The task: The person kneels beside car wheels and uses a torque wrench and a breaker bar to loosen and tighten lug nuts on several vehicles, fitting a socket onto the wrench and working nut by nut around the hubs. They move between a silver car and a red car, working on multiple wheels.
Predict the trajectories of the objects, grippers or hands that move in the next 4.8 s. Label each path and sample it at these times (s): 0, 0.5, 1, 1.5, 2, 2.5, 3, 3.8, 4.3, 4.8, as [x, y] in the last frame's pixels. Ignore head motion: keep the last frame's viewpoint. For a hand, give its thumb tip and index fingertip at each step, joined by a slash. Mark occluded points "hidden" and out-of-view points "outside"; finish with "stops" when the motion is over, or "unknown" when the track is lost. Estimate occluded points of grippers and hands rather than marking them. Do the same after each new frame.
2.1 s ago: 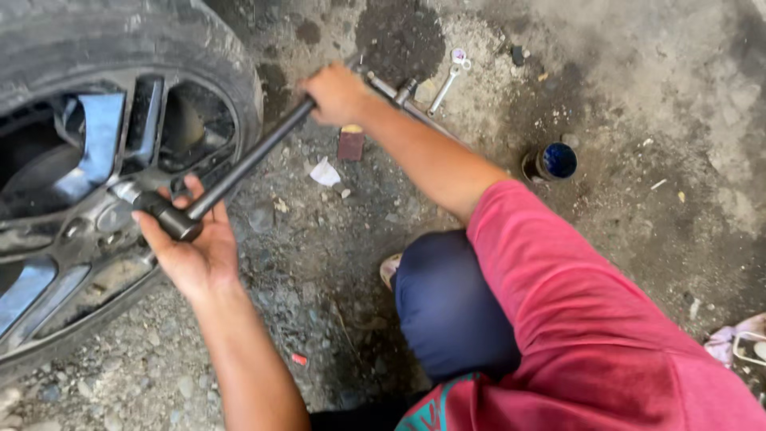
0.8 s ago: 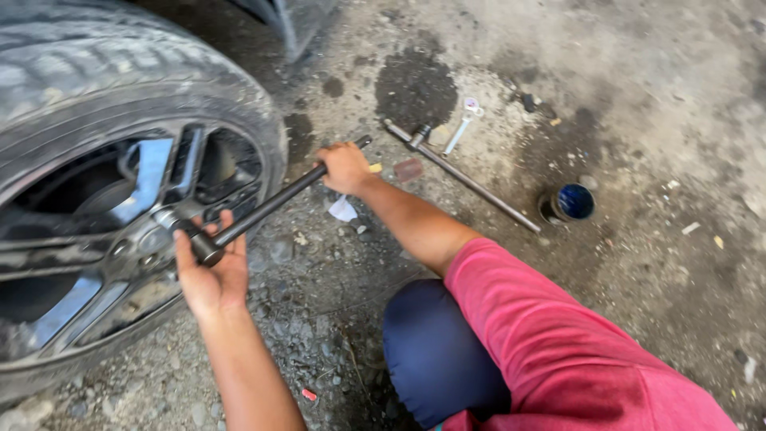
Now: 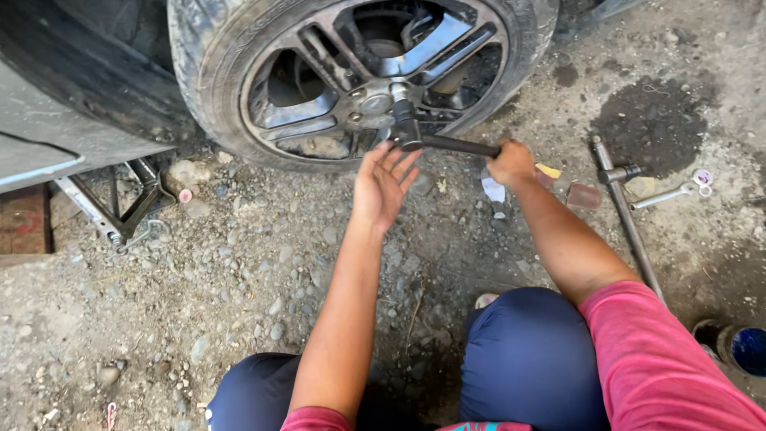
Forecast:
long dark sliding T-handle breaker bar: [464, 146] [464, 142] [542, 99] [404, 72] [286, 173] [481, 93] [474, 133] [495, 176] [465, 209] [429, 218]
short chrome lug nut socket: [399, 92] [394, 95] [396, 93] [345, 104] [357, 105] [365, 106] [392, 96] [425, 145] [429, 138] [414, 162]
left hand: [380, 147]/[395, 141] [373, 152]/[385, 145] [400, 135]/[410, 136] [393, 144]/[425, 146] [381, 150]/[409, 154] [364, 149]/[381, 149] [407, 136]/[406, 144] [442, 193]/[437, 190] [405, 161]/[416, 164] [402, 168]/[401, 170]
right hand: [485, 155]/[491, 148] [495, 146]/[504, 135] [602, 87]/[598, 82] [453, 19]/[454, 24] [201, 132]/[160, 116] [544, 46]/[544, 49] [513, 119]/[515, 110] [526, 158]/[527, 149] [498, 237]/[504, 223] [418, 181]/[424, 174]

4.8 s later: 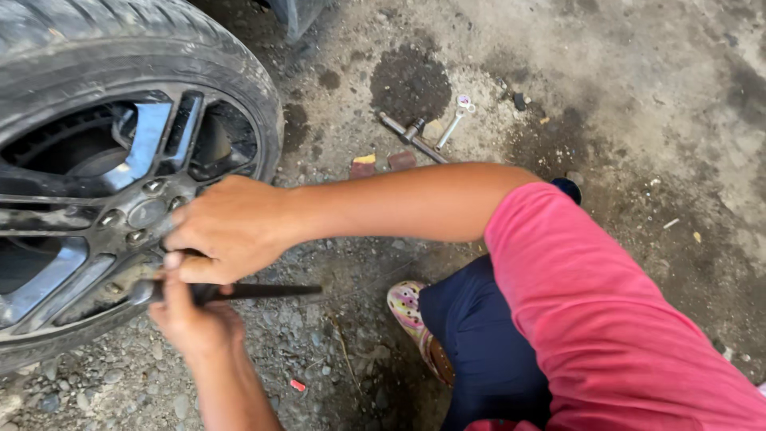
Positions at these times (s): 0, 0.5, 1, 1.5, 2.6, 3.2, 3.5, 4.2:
long dark sliding T-handle breaker bar: [239, 291] [170, 300] [142, 301] [147, 300] [174, 333] [167, 337] [171, 332] [173, 329]
short chrome lug nut socket: [198, 243] [188, 281] hidden hidden [139, 212] [125, 218] [133, 212] [130, 210]
left hand: [174, 264]/[180, 264] [116, 286]/[118, 281] [126, 274]/[113, 289] [127, 281]/[114, 295] [99, 321]/[98, 335] [97, 324]/[97, 338] [108, 313]/[107, 329] [101, 313]/[103, 327]
right hand: [190, 269]/[200, 255] [190, 302]/[139, 286] [184, 309]/[156, 295] [190, 306]/[160, 289] [151, 210]/[169, 198] [142, 214]/[158, 202] [146, 207]/[161, 201] [138, 204]/[167, 208]

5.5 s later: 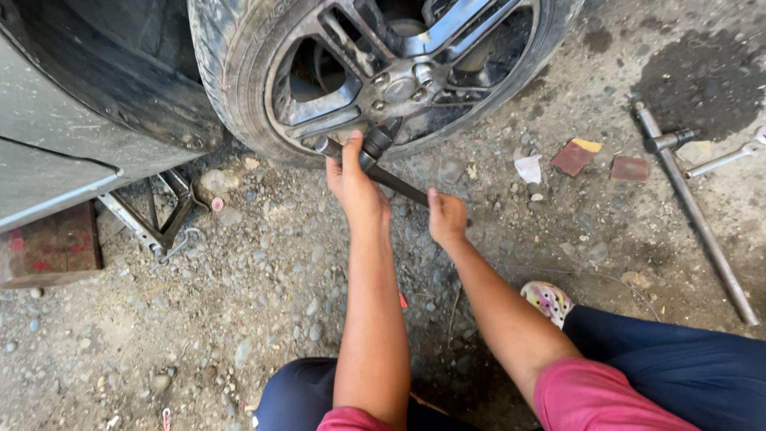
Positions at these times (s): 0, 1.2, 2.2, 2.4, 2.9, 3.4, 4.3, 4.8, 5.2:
long dark sliding T-handle breaker bar: [395, 183] [540, 39] [566, 69] [564, 72] [549, 78] [586, 87] outside hidden hidden
left hand: [353, 136]/[350, 137] [428, 100]/[443, 94] [452, 103]/[433, 105] [453, 102]/[432, 106] [456, 101]/[429, 106] [443, 108]/[466, 107] [464, 296]/[512, 310] unknown
right hand: [426, 180]/[429, 201] outside [604, 36]/[619, 54] [604, 37]/[615, 54] [594, 45]/[601, 61] [623, 45]/[629, 62] outside unknown

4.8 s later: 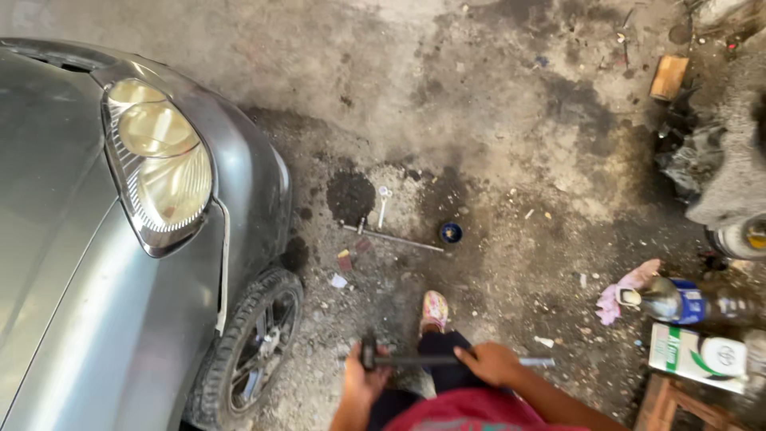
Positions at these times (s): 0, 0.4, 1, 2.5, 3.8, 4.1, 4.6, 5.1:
long dark sliding T-handle breaker bar: [445, 359] [455, 274] [406, 11] outside outside outside outside outside
left hand: [356, 341]/[374, 341] [357, 241]/[378, 244] outside outside outside outside outside outside
right hand: [456, 351]/[472, 364] [463, 266]/[475, 277] [434, 17]/[441, 37] outside outside outside outside outside

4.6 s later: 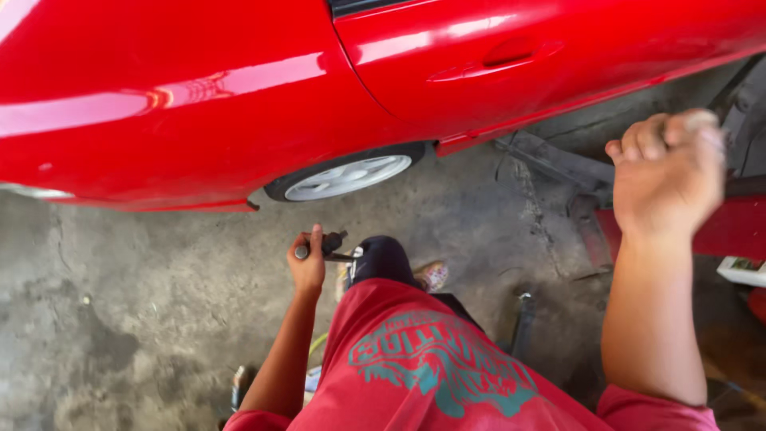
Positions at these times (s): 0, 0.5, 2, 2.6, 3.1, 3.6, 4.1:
long dark sliding T-handle breaker bar: [337, 256] [374, 317] [607, 206] [623, 203] [616, 195] [627, 192] [618, 192]
left hand: [317, 228]/[323, 241] [374, 260]/[364, 277] [553, 235]/[573, 217] [574, 211]/[596, 202] [538, 231]/[564, 208] [544, 221]/[569, 213] [565, 215]/[562, 225]
right hand: [709, 135]/[674, 155] [627, 176]/[636, 192] [616, 197]/[612, 192] [630, 196]/[629, 190] [637, 189]/[629, 180] [644, 180]/[643, 172] [647, 183]/[638, 168]

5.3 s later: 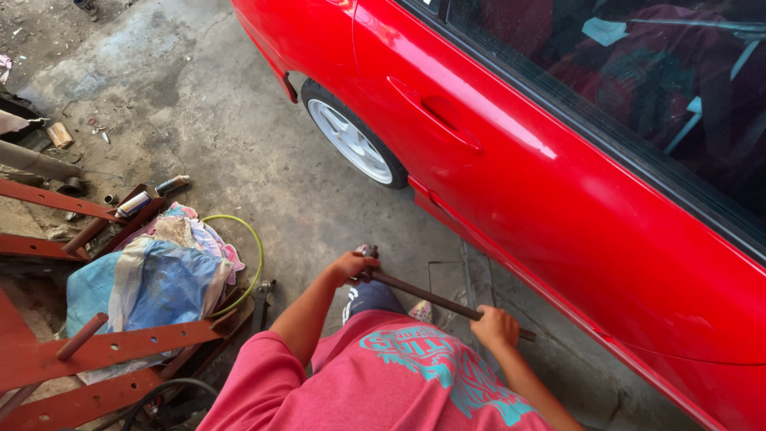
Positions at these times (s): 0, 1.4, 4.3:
long dark sliding T-handle breaker bar: [440, 302] [409, 292] [396, 266]
left hand: [378, 261]/[374, 266] [339, 208]/[379, 221] [427, 249]/[410, 260]
right hand: [471, 318]/[478, 311] [445, 303]/[453, 303] outside

